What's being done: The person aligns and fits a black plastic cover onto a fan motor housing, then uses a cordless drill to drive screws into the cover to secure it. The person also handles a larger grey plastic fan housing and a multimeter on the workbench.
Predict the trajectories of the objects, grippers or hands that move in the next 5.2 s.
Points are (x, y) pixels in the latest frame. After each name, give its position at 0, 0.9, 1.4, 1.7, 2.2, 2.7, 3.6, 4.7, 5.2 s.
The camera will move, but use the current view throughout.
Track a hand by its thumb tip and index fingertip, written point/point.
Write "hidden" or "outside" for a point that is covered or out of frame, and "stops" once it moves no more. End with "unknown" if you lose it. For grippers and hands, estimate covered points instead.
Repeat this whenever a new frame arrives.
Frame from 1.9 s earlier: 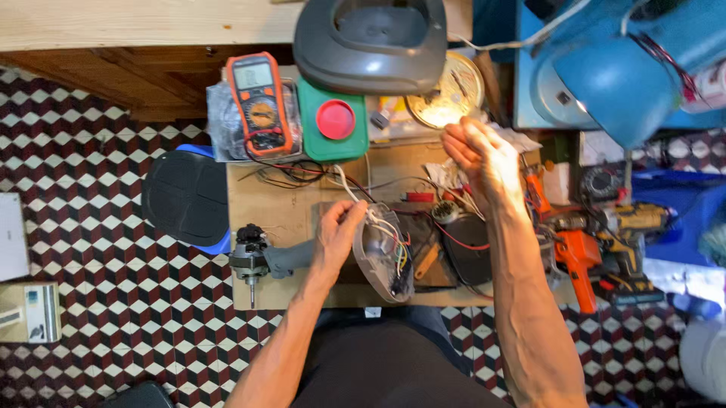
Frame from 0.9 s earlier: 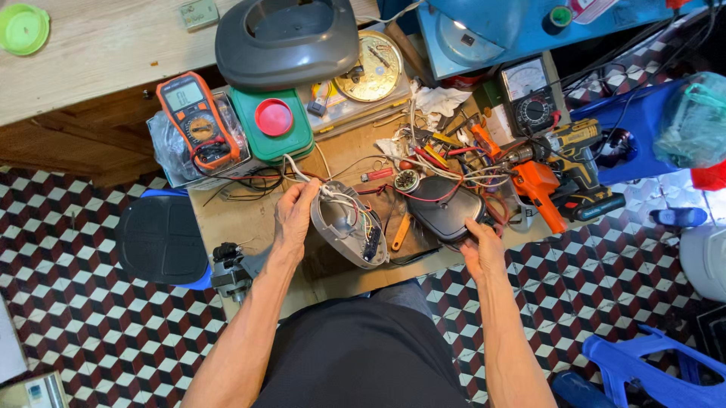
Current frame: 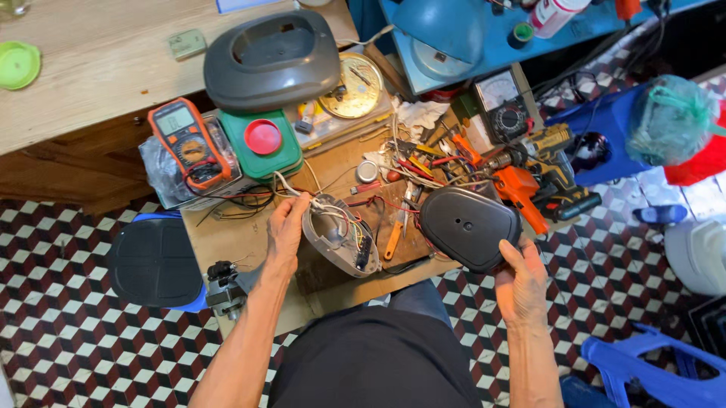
large grey plastic fan base: (272, 60) (272, 60) (272, 60) (272, 60) (272, 60) (272, 60) (272, 60) (255, 47) (250, 41)
black plastic cover: (468, 228) (427, 195) (397, 190) (384, 191) (358, 200) (366, 198) (368, 183) (354, 119) (352, 113)
grey fan motor housing with neck and wires: (312, 240) (288, 235) stops
left hand: (304, 196)/(310, 203) (418, 210)/(394, 191) (413, 210)/(409, 221) (409, 209)/(404, 217) (394, 227)/(380, 225) (376, 222)/(349, 208) (356, 190)/(368, 188) (282, 61)/(287, 83) (268, 62)/(279, 70)
right hand: (506, 244)/(509, 229) (438, 154)/(420, 153) (426, 170)/(408, 162) (400, 201)/(390, 177) (372, 221)/(362, 173) (374, 227)/(374, 170) (385, 203)/(365, 157) (359, 151)/(377, 100) (352, 159)/(380, 83)

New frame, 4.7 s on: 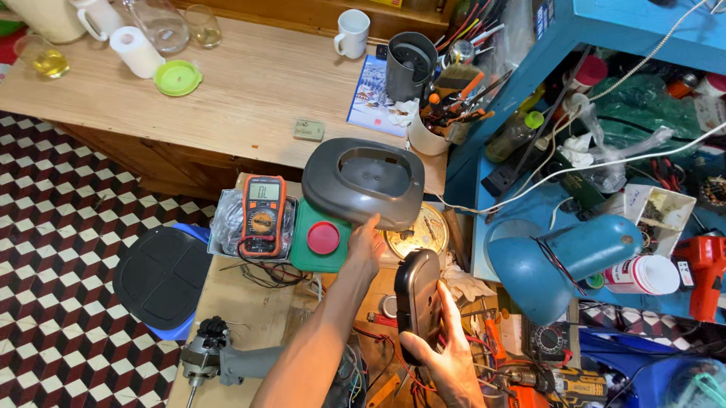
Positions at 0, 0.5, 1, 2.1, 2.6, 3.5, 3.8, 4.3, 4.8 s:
large grey plastic fan base: (363, 181) (361, 176) (362, 176) (351, 168) (341, 173) (316, 276) (391, 310) (387, 307) (381, 324)
black plastic cover: (417, 304) (418, 302) (432, 315) (433, 343) (428, 324) (432, 342) (438, 342) (449, 342) (462, 342)
left hand: (379, 203)/(372, 218) (367, 200)/(371, 203) (369, 201)/(373, 202) (347, 173)/(353, 174) (312, 212)/(317, 201) (261, 367)/(275, 338) (321, 394)/(339, 368) (319, 394)/(332, 370) (342, 393)/(345, 374)
right hand: (408, 339)/(444, 289) (398, 340)/(456, 287) (408, 349)/(473, 307) (423, 367)/(452, 332) (418, 355)/(446, 303) (446, 345)/(422, 327) (432, 327)/(396, 315) (478, 364)/(448, 342) (484, 367)/(473, 337)

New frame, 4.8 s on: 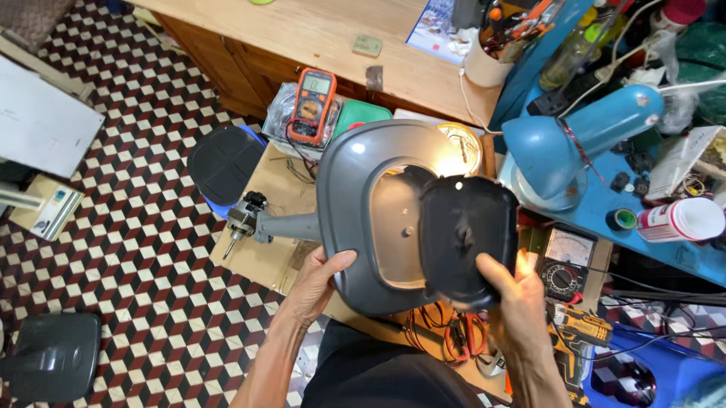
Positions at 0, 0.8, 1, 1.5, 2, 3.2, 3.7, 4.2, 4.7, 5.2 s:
large grey plastic fan base: (397, 221) (403, 218) (400, 221) (393, 227) (396, 229) (388, 230) (381, 223) (398, 256) (393, 236) (416, 255)
black plastic cover: (467, 240) (423, 226) (419, 226) (411, 229) (412, 229) (462, 233) (418, 256) (405, 258) (388, 242) (431, 266)
left hand: (349, 256)/(355, 247) (354, 260)/(361, 256) (354, 263)/(362, 255) (350, 263)/(360, 255) (353, 263)/(359, 255) (331, 262)/(345, 254) (323, 250)/(336, 231) (338, 259)/(350, 241) (333, 256)/(344, 235) (356, 274)/(368, 256)
right hand: (482, 261)/(481, 242) (452, 230)/(472, 211) (454, 227)/(471, 202) (451, 230)/(454, 227) (446, 227)/(455, 220) (488, 247)/(481, 235) (449, 224)/(442, 202) (386, 235)/(368, 237) (411, 229)/(396, 198) (465, 241)/(477, 215)

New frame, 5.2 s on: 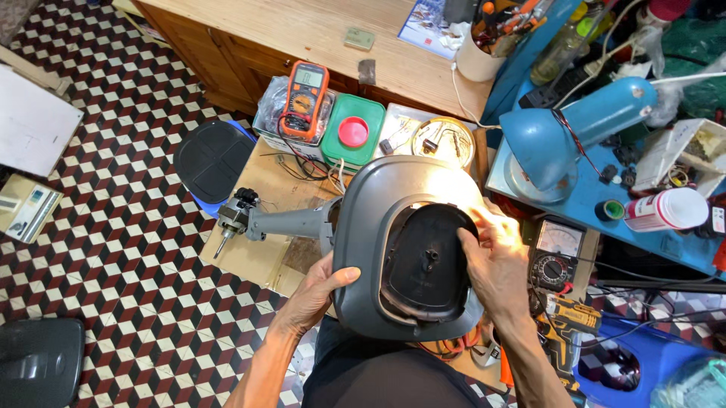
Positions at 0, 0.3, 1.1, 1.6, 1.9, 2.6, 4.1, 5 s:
large grey plastic fan base: (414, 249) (421, 252) (426, 250) (414, 259) (404, 253) (419, 255) (457, 323) (431, 313)
black plastic cover: (429, 261) (435, 268) (428, 259) (407, 265) (402, 261) (414, 257) (448, 324) (433, 322)
left hand: (355, 271)/(365, 252) (362, 270)/(374, 253) (358, 269)/(371, 253) (336, 269)/(347, 256) (333, 267)/(343, 249) (376, 271)/(374, 246) (430, 323)/(440, 295) (362, 272)/(376, 269)
right hand: (462, 235)/(474, 209) (465, 225)/(465, 212) (511, 244)/(519, 229) (484, 268)/(478, 249) (476, 260)/(469, 239) (482, 285)/(471, 265) (510, 375)/(515, 348) (506, 344)/(496, 325)

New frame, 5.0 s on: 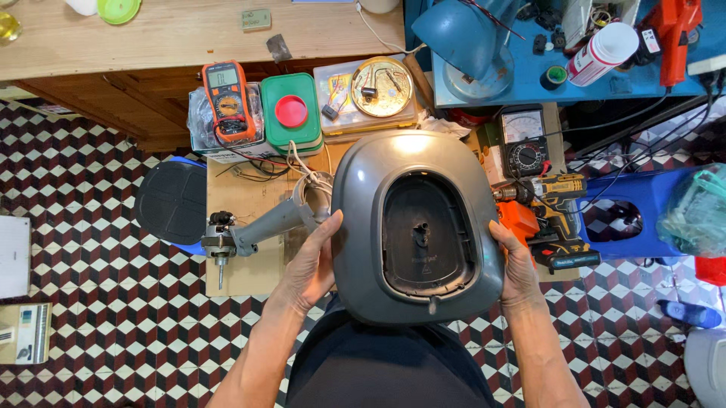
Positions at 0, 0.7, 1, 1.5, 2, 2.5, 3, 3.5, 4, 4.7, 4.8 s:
large grey plastic fan base: (417, 228) (363, 184) (362, 179) (300, 159) (281, 126) (320, 94) (356, 129) (390, 208) (388, 251) (376, 257) (373, 257)
black plastic cover: (423, 235) (376, 197) (371, 195) (327, 171) (314, 146) (335, 106) (380, 127) (399, 197) hidden hidden hidden
left hand: (336, 217)/(350, 211) (313, 224)/(327, 213) (322, 230)/(334, 219) (285, 212)/(294, 198) (261, 183)/(273, 174) (263, 152)/(287, 136) (296, 190)/(295, 217) (359, 319)/(393, 240) (372, 266)/(394, 214) (328, 209)/(368, 214) (350, 226)/(381, 236)
right hand: (495, 225)/(481, 215) (453, 215)/(469, 194) (371, 202)/(380, 180) (328, 176)/(337, 164) (309, 153)/(319, 134) (396, 170)/(390, 150) (432, 183)/(425, 160) (481, 244)/(477, 227) (470, 233)/(457, 221) (455, 283)/(452, 268) (452, 284)/(448, 269)

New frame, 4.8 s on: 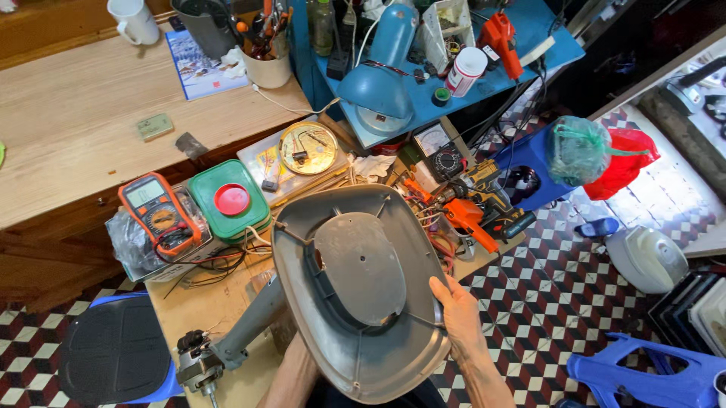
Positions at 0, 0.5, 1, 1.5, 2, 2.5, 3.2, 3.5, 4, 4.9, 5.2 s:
large grey plastic fan base: (361, 289) (358, 267) (438, 210) (402, 186) stops
black plastic cover: hidden hidden (347, 240) (328, 240) (341, 260) (359, 253) (370, 238) (363, 240) (343, 263) (339, 263) (321, 265)
grey fan motor housing with neck and wires: (256, 317) (256, 317) (256, 317) (256, 317) (256, 317) (256, 317) (282, 297) (285, 298) (284, 301) (287, 296) (281, 297)
left hand: (327, 271)/(356, 268) (350, 272)/(365, 276) (311, 239)/(319, 239) (283, 248)/(292, 242) (306, 260)/(315, 253) (237, 287)/(240, 282) (257, 277)/(255, 279) (262, 275)/(257, 277) (262, 276)/(256, 276) (263, 270)/(260, 270) (261, 270)/(265, 269)
right hand: (435, 280)/(424, 270) (421, 253)/(410, 250) (493, 194)/(491, 194) (424, 189)/(428, 167) (351, 301)/(352, 235) (376, 256)/(356, 246) (403, 219)/(363, 227) (396, 222)/(352, 232) (369, 259)/(343, 260) (352, 272)/(337, 252) (331, 299)/(323, 244)

